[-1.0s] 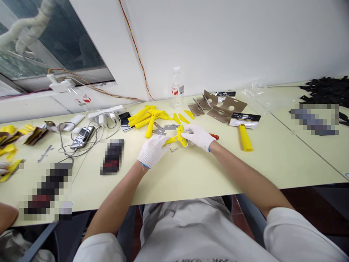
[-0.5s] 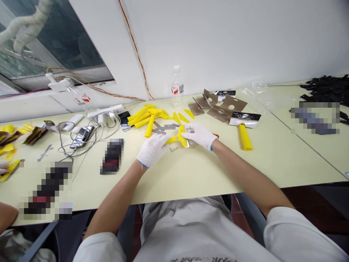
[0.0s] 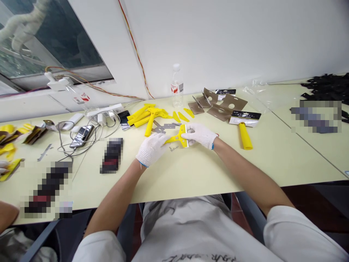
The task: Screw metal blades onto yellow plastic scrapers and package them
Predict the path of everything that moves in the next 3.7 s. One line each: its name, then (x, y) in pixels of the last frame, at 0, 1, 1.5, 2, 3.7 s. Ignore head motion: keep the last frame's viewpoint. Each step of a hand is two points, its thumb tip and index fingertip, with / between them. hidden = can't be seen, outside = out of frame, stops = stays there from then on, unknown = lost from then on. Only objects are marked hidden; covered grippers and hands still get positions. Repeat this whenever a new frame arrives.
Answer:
yellow plastic scraper with metal blade: (177, 138) (173, 142) (170, 146) (168, 143) (167, 141)
right hand: (178, 139)/(182, 134) (174, 145)/(174, 141) (169, 151)/(171, 146) (171, 150)/(174, 150) (175, 138)/(174, 138)

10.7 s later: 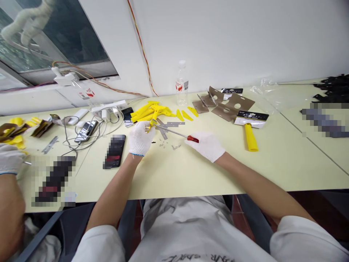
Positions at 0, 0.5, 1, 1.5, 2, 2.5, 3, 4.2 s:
right hand: (186, 140)/(190, 144) (185, 141)/(187, 151) (186, 145)/(195, 143) (186, 139)/(190, 146) (185, 145)/(193, 144) (184, 140)/(191, 147) (185, 140)/(188, 151) (185, 146)/(195, 147)

